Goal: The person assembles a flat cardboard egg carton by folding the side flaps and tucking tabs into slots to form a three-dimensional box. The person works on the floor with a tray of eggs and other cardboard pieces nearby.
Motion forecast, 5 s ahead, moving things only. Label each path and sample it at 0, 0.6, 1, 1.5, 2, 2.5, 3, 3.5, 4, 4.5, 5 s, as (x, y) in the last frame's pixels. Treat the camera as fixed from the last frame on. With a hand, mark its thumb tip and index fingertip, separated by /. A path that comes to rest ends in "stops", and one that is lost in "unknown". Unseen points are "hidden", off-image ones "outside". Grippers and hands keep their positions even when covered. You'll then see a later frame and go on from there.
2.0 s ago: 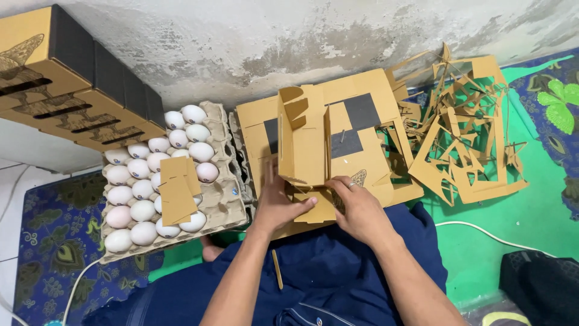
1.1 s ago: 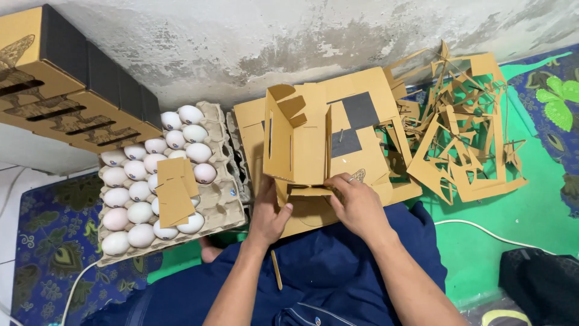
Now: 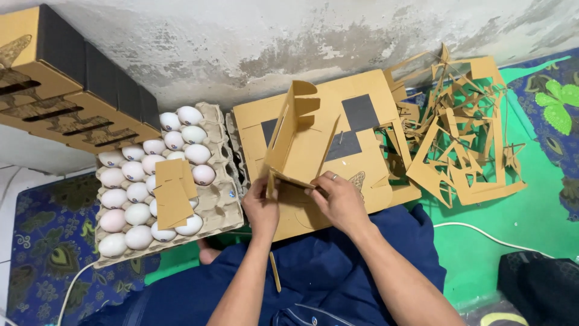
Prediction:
brown cardboard egg box with hen print: (303, 148) (324, 159) (324, 164) (322, 162) stops
left hand: (276, 184)/(275, 182) (299, 210)/(283, 168) (299, 211)/(278, 168) (306, 210)/(281, 170) (310, 212)/(284, 171) (294, 207)/(284, 171) (298, 200)/(284, 170) (306, 205)/(282, 170) (301, 207)/(280, 170) (306, 205)/(280, 170) (293, 204)/(281, 171)
right hand: (313, 194)/(311, 191) (293, 205)/(297, 200) (301, 212)/(298, 204) (320, 202)/(313, 198) (301, 192)/(300, 176) (291, 203)/(291, 185) (291, 195)/(292, 177) (303, 192)/(309, 162) (304, 189)/(305, 183) (303, 190)/(299, 186) (290, 198)/(298, 185)

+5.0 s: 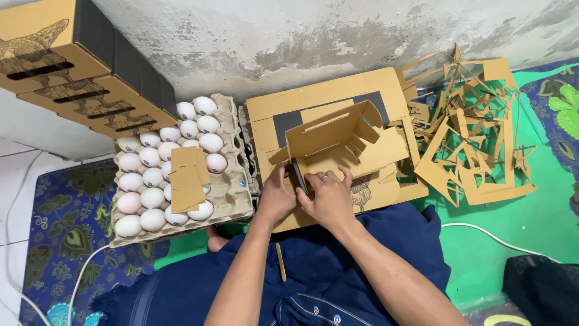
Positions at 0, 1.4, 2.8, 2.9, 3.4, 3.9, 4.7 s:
brown cardboard egg box with hen print: (333, 151) (330, 147) (311, 140) (310, 139) (317, 144) (321, 152) (328, 152)
left hand: (302, 195)/(291, 162) (300, 193)/(289, 165) (310, 192)/(283, 158) (308, 193)/(282, 157) (314, 189)/(277, 159) (307, 187)/(281, 161) (309, 183)/(284, 163)
right hand: (299, 189)/(307, 177) (299, 189)/(299, 172) (338, 159)/(319, 159) (333, 161)/(311, 161) (350, 163)/(356, 166) (285, 195)/(298, 186) (298, 200)/(293, 192)

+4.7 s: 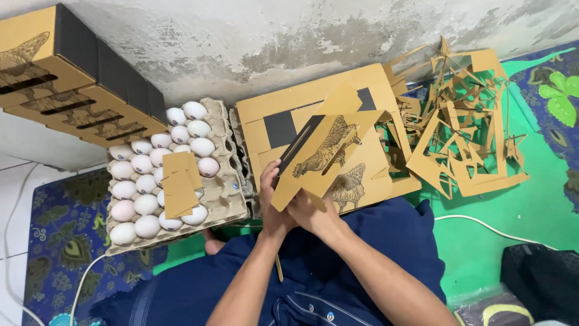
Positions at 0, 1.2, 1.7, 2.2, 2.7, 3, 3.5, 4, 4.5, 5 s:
brown cardboard egg box with hen print: (321, 152) (320, 153) (321, 151) (319, 151) (320, 151) (319, 148) (319, 147) (316, 147) stops
left hand: (303, 184)/(277, 165) (297, 193)/(277, 152) (286, 161)/(279, 152) (287, 164)/(280, 150) (305, 191)/(280, 152) (307, 193)/(278, 156) stops
right hand: (294, 201)/(288, 193) (326, 176)/(322, 172) (355, 163)/(347, 157) (319, 189)/(318, 183) (319, 184)/(317, 181) (319, 183)/(318, 178) (377, 163)/(399, 135) (365, 158)/(392, 131) (360, 158)/(393, 130) (352, 163)/(358, 147)

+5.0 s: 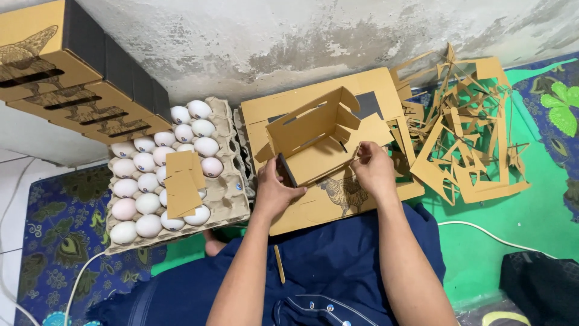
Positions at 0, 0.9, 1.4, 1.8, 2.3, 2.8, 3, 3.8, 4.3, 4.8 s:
left hand: (306, 191)/(278, 156) (308, 192)/(279, 156) (308, 191)/(278, 157) (306, 190)/(282, 149) (302, 191)/(280, 150) (306, 190)/(282, 150) (305, 187)/(282, 148) (306, 189)/(284, 150) (308, 189)/(284, 152) (320, 197)/(291, 171)
right hand: (354, 166)/(360, 149) (350, 169)/(354, 137) (347, 171)/(342, 147) (345, 178)/(341, 153) (359, 176)/(352, 154) (376, 159)/(399, 152) (372, 160)/(404, 147) (355, 157)/(376, 147) (351, 153)/(364, 143) (352, 140)/(370, 133)

